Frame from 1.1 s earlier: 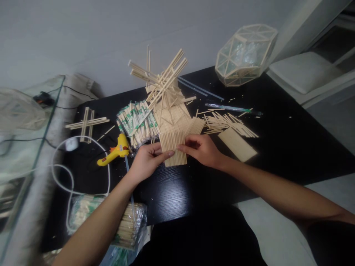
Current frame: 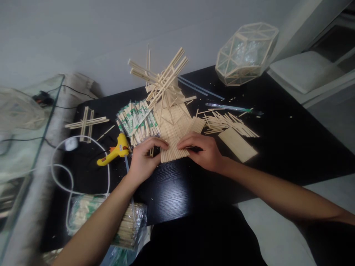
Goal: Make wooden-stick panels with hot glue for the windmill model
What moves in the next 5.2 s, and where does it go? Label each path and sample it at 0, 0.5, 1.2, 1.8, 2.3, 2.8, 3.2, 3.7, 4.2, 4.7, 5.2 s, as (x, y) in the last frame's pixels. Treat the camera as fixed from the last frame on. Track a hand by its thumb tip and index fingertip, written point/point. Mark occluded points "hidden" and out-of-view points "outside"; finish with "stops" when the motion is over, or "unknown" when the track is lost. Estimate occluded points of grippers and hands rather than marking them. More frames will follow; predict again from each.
rectangular panel of glued wooden sticks: (173, 149) (160, 137) (167, 148) (152, 137) (154, 143) (169, 156) stops
left hand: (168, 151)/(167, 150) (163, 142)/(153, 142) (166, 143)/(161, 147) (145, 132)/(147, 136) (146, 132)/(148, 139) (166, 144)/(165, 151) (167, 145)/(165, 152) stops
right hand: (183, 147)/(179, 151) (180, 139)/(181, 137) (194, 120)/(194, 125) (178, 143)/(181, 143) (177, 151)/(172, 144) (184, 130)/(179, 141) (189, 127)/(197, 143) (182, 138)/(182, 140) (188, 128)/(194, 144) (191, 121)/(183, 135) (188, 126)/(183, 120)

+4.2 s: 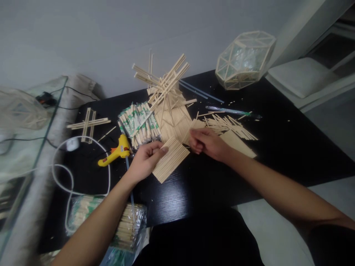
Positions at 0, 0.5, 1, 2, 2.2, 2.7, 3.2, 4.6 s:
right hand: (189, 130)/(194, 146) (191, 123)/(183, 137) (188, 129)/(183, 122) (190, 126)/(190, 137) (186, 131)/(182, 129) (184, 132)/(192, 138) (186, 132)/(193, 135) (184, 136)/(187, 131)

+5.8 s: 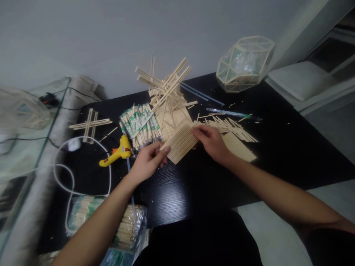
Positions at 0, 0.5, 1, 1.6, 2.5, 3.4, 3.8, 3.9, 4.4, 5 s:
rectangular panel of glued wooden sticks: (179, 144) (179, 146) (179, 147) (174, 173) (173, 161) (166, 163) (166, 164) (167, 165) (173, 166) (175, 165)
left hand: (170, 148)/(166, 157) (172, 151)/(166, 161) (172, 152)/(166, 161) (165, 166)/(154, 174) (163, 150)/(157, 163) (156, 150)/(150, 163) (158, 151)/(152, 163) (159, 151)/(153, 164) (167, 153)/(158, 166) (173, 158)/(161, 169)
right hand: (189, 129)/(190, 136) (187, 131)/(189, 134) (189, 128)/(190, 135) (188, 131)/(191, 139) (181, 147)/(185, 149) (181, 151)/(184, 151) (181, 159)/(184, 155) (180, 160)/(184, 155) (180, 163)/(184, 158) (179, 160)/(184, 156)

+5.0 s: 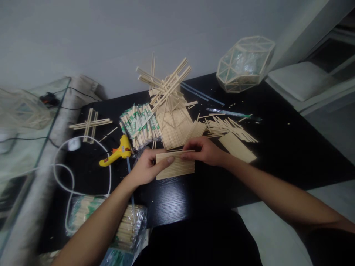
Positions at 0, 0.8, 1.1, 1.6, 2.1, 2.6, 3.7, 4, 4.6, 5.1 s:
rectangular panel of glued wooden sticks: (175, 165) (173, 156) stops

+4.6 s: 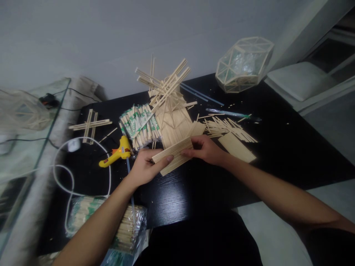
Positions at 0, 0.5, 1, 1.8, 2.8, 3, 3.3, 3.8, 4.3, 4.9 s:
rectangular panel of glued wooden sticks: (174, 156) (175, 157) (177, 160) (182, 196) (183, 198) (185, 188) (180, 168) (178, 166) (175, 166) (175, 167)
left hand: (171, 157)/(159, 169) (172, 160)/(161, 170) (175, 164)/(164, 177) (166, 211)/(169, 204) (169, 209)/(171, 205) (177, 186)/(181, 184) (175, 156)/(169, 169) (174, 157)/(170, 169) (179, 178)/(185, 165) (178, 165)/(186, 160)
right hand: (181, 157)/(181, 153) (181, 159)/(182, 155) (180, 158)/(189, 158) (203, 210)/(192, 200) (212, 220)/(192, 210) (215, 223)/(183, 217) (190, 198)/(165, 189) (187, 193)/(164, 185) (181, 189)/(173, 194) (187, 202)/(171, 194)

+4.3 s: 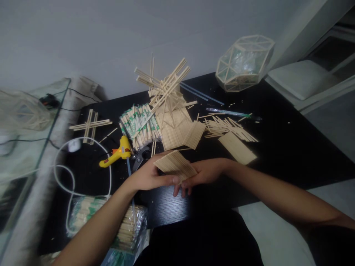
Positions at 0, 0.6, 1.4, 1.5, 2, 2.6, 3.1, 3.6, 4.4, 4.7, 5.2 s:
rectangular panel of glued wooden sticks: (175, 166) (175, 167) (167, 158) (169, 158) (181, 129) (182, 125) (172, 145) (177, 156) (148, 132) (152, 136) (152, 135)
single thin wooden stick: (178, 150) (178, 150) (178, 150) (178, 150) (178, 150) (178, 150) (178, 150) (178, 150) (178, 150) (178, 150) (173, 156)
left hand: (179, 178)/(185, 165) (178, 165)/(186, 160) (171, 164)/(172, 161) (169, 170)/(172, 148) (177, 175)/(186, 162) (148, 136)/(160, 151) (162, 142)/(160, 136) (179, 172)/(176, 175) (149, 137)/(153, 153) (149, 138)/(153, 154) (152, 137)/(153, 152)
right hand: (181, 189)/(173, 194) (187, 202)/(171, 194) (183, 175)/(182, 177) (184, 175)/(184, 177) (192, 143)/(187, 154) (187, 137)/(189, 144) (182, 151)/(187, 153) (181, 145)/(184, 147) (182, 144)/(183, 145) (183, 149)/(181, 150) (182, 155)/(175, 156)

